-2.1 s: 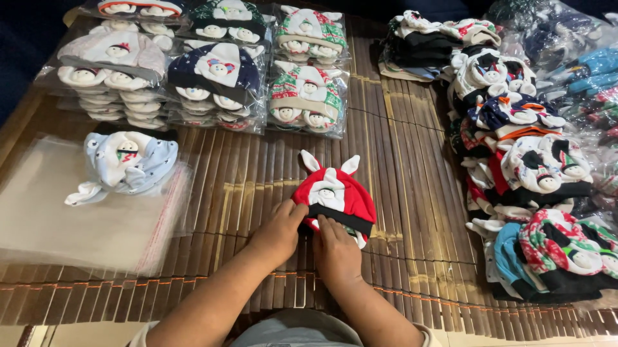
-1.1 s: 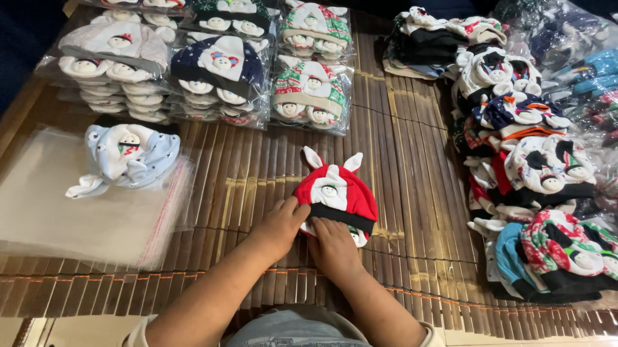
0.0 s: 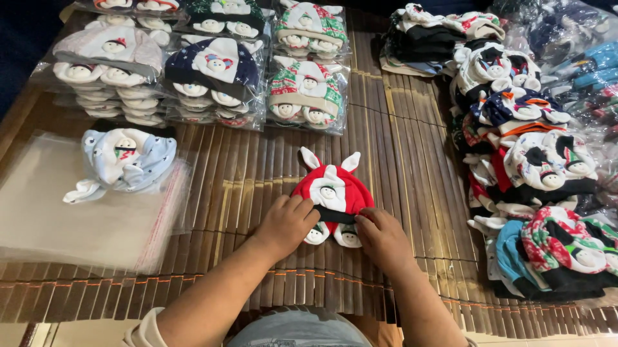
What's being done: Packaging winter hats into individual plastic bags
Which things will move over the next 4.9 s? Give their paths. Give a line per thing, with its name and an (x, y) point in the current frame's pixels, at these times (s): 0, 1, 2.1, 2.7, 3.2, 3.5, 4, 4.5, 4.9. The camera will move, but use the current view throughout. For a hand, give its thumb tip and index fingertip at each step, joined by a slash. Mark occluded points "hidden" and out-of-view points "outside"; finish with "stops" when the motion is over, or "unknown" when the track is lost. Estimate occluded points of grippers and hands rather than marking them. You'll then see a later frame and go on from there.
left hand: (314, 215)/(314, 215) (319, 214)/(318, 215) (333, 213)/(325, 175) (328, 212)/(319, 171) (298, 199)/(290, 189) (295, 203)/(286, 206) (290, 193)/(284, 198) (294, 196)/(284, 187) (313, 196)/(313, 173)
right hand: (359, 226)/(357, 219) (364, 234)/(364, 225) (335, 209)/(338, 182) (342, 214)/(355, 174) (375, 203)/(377, 203) (371, 205)/(379, 212) (365, 204)/(369, 207) (362, 205)/(369, 206) (339, 206)/(345, 187)

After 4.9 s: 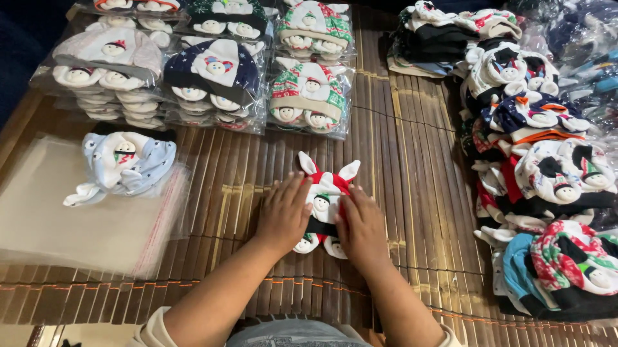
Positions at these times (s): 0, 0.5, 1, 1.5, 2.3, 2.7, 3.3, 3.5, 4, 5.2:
red winter hat with white ears and matching booties: (325, 204) (324, 205) (316, 211) (319, 214) (319, 214) (319, 214) (319, 214) (316, 208) (332, 212) (364, 213)
clear plastic bag: hidden hidden hidden hidden (80, 220) (123, 222) (211, 223) (221, 214) (231, 206) (252, 195)
left hand: (310, 203)/(310, 179) (318, 216)/(316, 185) (166, 229)/(154, 206) (137, 237)/(138, 224) (145, 223)/(147, 212) (151, 215)/(140, 200) (226, 214)/(202, 198) (237, 215)/(214, 194) (258, 216)/(243, 188) (334, 236)/(353, 229)
right hand: (336, 214)/(343, 194) (330, 222)/(333, 193) (332, 224)/(331, 200) (238, 254)/(235, 232) (167, 214)/(155, 209) (205, 212)/(193, 212) (268, 227)/(262, 218) (321, 210)/(327, 196) (353, 219)/(378, 222) (377, 219)/(400, 195)

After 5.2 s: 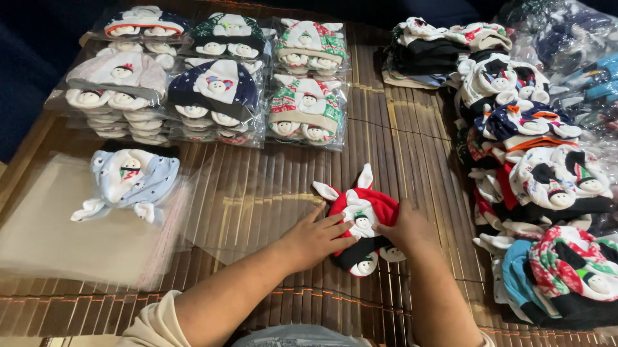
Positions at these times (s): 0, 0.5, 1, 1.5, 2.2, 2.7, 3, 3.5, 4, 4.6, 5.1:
red winter hat with white ears and matching booties: (364, 223) (354, 213) (355, 215) (359, 215) (378, 223) (347, 251) (343, 256) (350, 264) (366, 249) stops
clear plastic bag: (253, 207) (253, 207) (253, 207) (255, 209) (247, 203) (249, 207) (247, 205) (267, 207) (272, 205) (275, 201) (276, 200)
left hand: (334, 246)/(353, 238) (344, 240)/(353, 221) (341, 243)/(347, 221) (286, 266)/(281, 237) (264, 234)/(280, 211) (279, 233)/(276, 228) (275, 237)/(275, 233) (294, 252)/(296, 239) (298, 258)/(306, 235) (289, 246)/(299, 227) (295, 247)/(299, 227)
right hand: (378, 228)/(401, 203) (351, 244)/(375, 204) (360, 251)/(356, 224) (369, 249)/(366, 221) (391, 257)/(405, 224) (371, 280)/(371, 239) (372, 280)/(363, 241) (383, 284)/(370, 244) (386, 264)/(390, 232) (376, 255)/(384, 231) (376, 255)/(386, 231)

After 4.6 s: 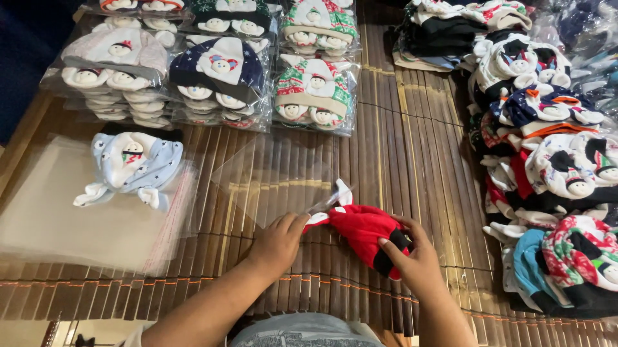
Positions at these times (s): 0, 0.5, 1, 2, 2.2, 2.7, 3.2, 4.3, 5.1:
red winter hat with white ears and matching booties: (369, 236) (369, 237) (348, 234) (339, 244) (338, 247) (340, 243) (344, 228) (357, 218) (354, 212)
clear plastic bag: (282, 189) (283, 188) (280, 188) (277, 190) (273, 194) (276, 197) (297, 191) (326, 190) (333, 199)
left hand: (296, 234)/(306, 215) (301, 235)/(306, 215) (302, 231)/(306, 200) (325, 219)/(335, 186) (322, 221)/(327, 186) (333, 223)/(346, 196) (354, 237)/(373, 212) (355, 261)/(359, 224) (354, 253)/(353, 214)
right hand: (384, 245)/(392, 220) (384, 244)/(395, 221) (360, 265)/(377, 227) (361, 276)/(359, 241) (362, 281)/(357, 243) (355, 275)/(357, 236) (354, 268)/(365, 234) (364, 254)/(390, 230) (357, 245)/(392, 240)

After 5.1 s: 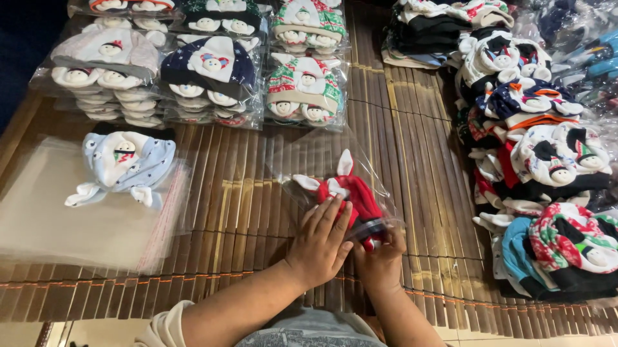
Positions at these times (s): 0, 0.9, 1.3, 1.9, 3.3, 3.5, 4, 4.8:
red winter hat with white ears and matching booties: (350, 204) (341, 196) (326, 195) (326, 196) (320, 190) (323, 195) (336, 201) (329, 190)
clear plastic bag: (330, 190) (329, 191) (318, 193) (319, 194) (310, 184) (316, 188) (331, 194) (326, 190)
left hand: (351, 243)/(349, 205) (360, 253)/(369, 217) (352, 249)/(362, 216) (348, 252)/(358, 213) (350, 235)/(367, 201) (366, 232)/(381, 206) (383, 253)/(395, 235) (369, 242)/(381, 226)
right hand: (354, 237)/(387, 230) (365, 243)/(373, 223) (345, 239)/(361, 208) (346, 242)/(361, 210) (341, 244)/(338, 208) (343, 240)/(340, 206) (360, 245)/(360, 216) (343, 238)/(341, 204)

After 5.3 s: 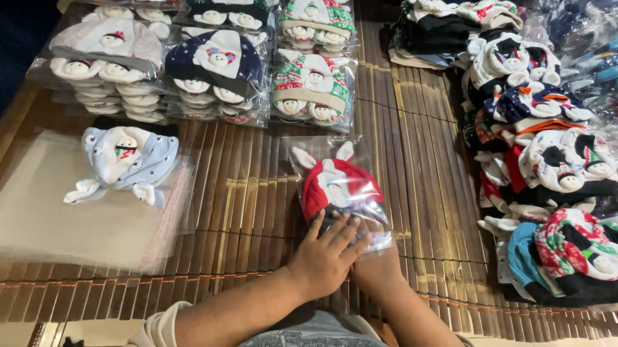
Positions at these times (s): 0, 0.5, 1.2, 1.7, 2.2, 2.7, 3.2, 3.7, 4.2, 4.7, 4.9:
red winter hat with white ears and matching booties: (341, 196) (346, 199) (343, 196) (343, 196) (340, 188) (343, 187) (345, 184) (344, 193) stops
clear plastic bag: (339, 198) (345, 203) (343, 202) (341, 201) (339, 193) (342, 195) (344, 195) (342, 210) stops
left hand: (355, 259)/(368, 233) (357, 269)/(373, 249) (332, 273)/(347, 235) (322, 258)/(321, 214) (313, 229)/(310, 191) (314, 213)/(313, 197) (315, 212)/(313, 196) (308, 254)/(312, 193) (342, 193)/(343, 160) stops
right hand: (346, 250)/(344, 216) (331, 245)/(331, 218) (357, 291)/(350, 275) (376, 266)/(388, 212) (361, 233)/(374, 198) (364, 230)/(374, 211) (363, 231)/(377, 210) (387, 262)/(390, 215) (348, 193)/(354, 167) stops

